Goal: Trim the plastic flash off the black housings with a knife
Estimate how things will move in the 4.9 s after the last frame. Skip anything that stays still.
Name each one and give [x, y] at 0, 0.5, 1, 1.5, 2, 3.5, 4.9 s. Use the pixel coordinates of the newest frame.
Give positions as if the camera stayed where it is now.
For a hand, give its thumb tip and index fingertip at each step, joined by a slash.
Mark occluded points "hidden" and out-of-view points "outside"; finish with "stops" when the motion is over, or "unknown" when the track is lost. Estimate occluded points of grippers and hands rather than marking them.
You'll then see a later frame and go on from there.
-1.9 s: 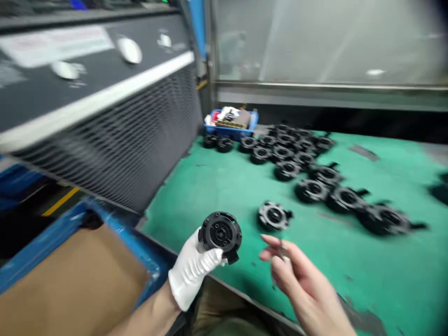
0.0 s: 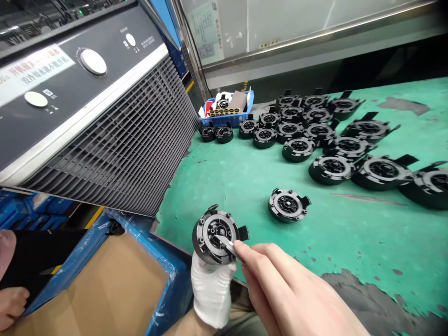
black round plastic housing: [216, 237] [237, 239] [259, 241] [264, 263] stops
white utility knife: [233, 248] [231, 257] [299, 249] [305, 279] [288, 302] [278, 286] [277, 283]
right hand: [248, 280]/[232, 247] [245, 278]/[233, 247] [280, 247]/[278, 240] [305, 286]/[296, 274] [299, 327]/[289, 297] [288, 307]/[282, 292] [301, 312]/[284, 289]

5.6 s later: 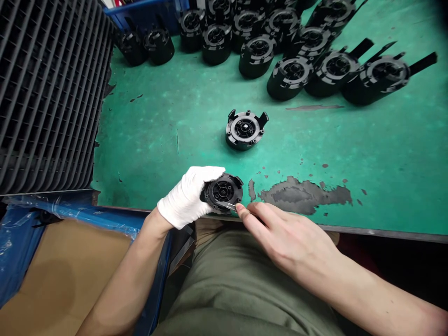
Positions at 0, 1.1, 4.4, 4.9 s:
black round plastic housing: [223, 191] [224, 191] outside outside
left hand: [227, 203]/[227, 173] [231, 204]/[227, 177] [16, 289]/[6, 294] outside

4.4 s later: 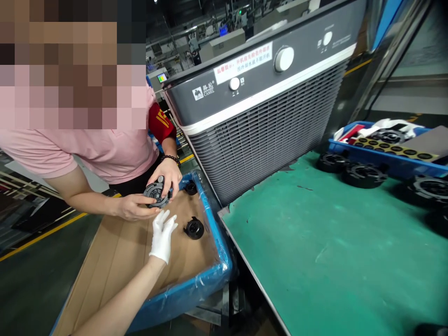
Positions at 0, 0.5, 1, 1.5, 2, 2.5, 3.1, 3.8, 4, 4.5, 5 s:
black round plastic housing: [157, 193] [156, 191] [253, 274] hidden outside outside outside outside outside outside outside
left hand: [172, 218]/[164, 212] [170, 206]/[171, 204] [255, 297]/[264, 291] unknown

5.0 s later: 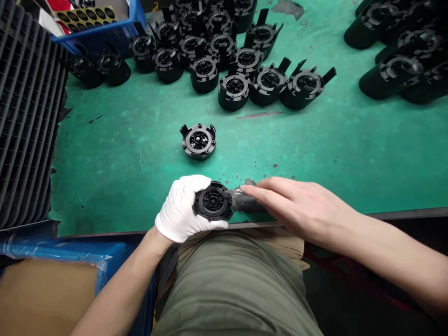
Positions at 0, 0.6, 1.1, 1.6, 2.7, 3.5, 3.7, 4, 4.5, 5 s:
black round plastic housing: [213, 202] [214, 199] [214, 199] [215, 199] [215, 198] [256, 184] [293, 144] [294, 144] [308, 140] [215, 197]
white utility knife: [239, 190] [239, 205] [232, 197] [232, 196] [255, 196] [306, 188] [289, 164] [301, 161] [335, 181] [234, 256]
left hand: [228, 226]/[212, 184] [227, 226]/[199, 211] [230, 227]/[205, 175] [229, 225]/[209, 178] [229, 224]/[211, 179] [239, 201]/[225, 163] [217, 185]/[209, 162] [213, 184]/[208, 164] [215, 187]/[206, 164] [244, 230]/[206, 166]
right hand: [270, 201]/[242, 189] [257, 226]/[242, 203] [257, 220]/[239, 196] [260, 219]/[239, 195] [244, 202]/[239, 190] [286, 188]/[282, 197] [319, 164]/[308, 168] [319, 160]/[307, 158] [305, 166]/[304, 167] [225, 205]/[227, 213]

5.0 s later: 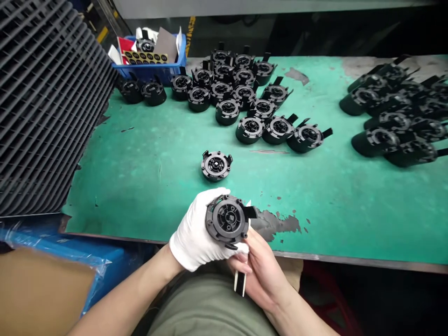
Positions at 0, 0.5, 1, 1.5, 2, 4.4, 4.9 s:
black round plastic housing: [228, 219] [221, 219] [221, 224] [186, 204] [180, 194] [183, 193] [178, 188]
white utility knife: [241, 277] [247, 260] [246, 261] [268, 218] [241, 158] [243, 164] [244, 176]
left hand: [251, 254]/[224, 191] [242, 257]/[216, 192] [243, 261]/[220, 195] [201, 219]/[183, 181] [190, 206]/[174, 177] [198, 206]/[175, 180] [189, 204]/[162, 176]
right hand: [237, 228]/[236, 236] [240, 227]/[233, 243] [239, 227]/[234, 244] [253, 203]/[243, 198] [231, 160]/[228, 151] [232, 164]/[236, 162] unknown

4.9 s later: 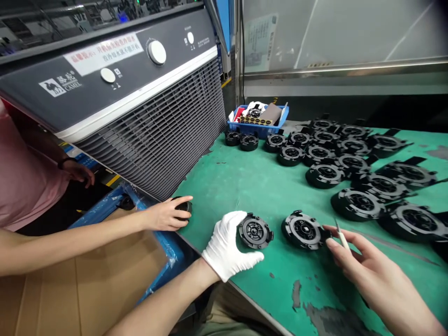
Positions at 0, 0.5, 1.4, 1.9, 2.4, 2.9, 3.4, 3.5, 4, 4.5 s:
black round plastic housing: [255, 232] [259, 235] [268, 257] [269, 257] [264, 253] [265, 253] [268, 253] [267, 254] [266, 260] [265, 263]
white utility knife: [346, 263] [348, 285] [295, 297] [296, 296] [300, 318] [299, 316] [303, 290] [303, 288] [297, 292] [291, 311]
left hand: [259, 254]/[247, 215] [266, 254]/[252, 219] [284, 284]/[255, 224] [282, 283]/[254, 224] [284, 283]/[251, 218] [288, 289]/[252, 216] [266, 256]/[260, 219] [264, 254]/[261, 220] [256, 240]/[264, 226] [244, 234]/[266, 228]

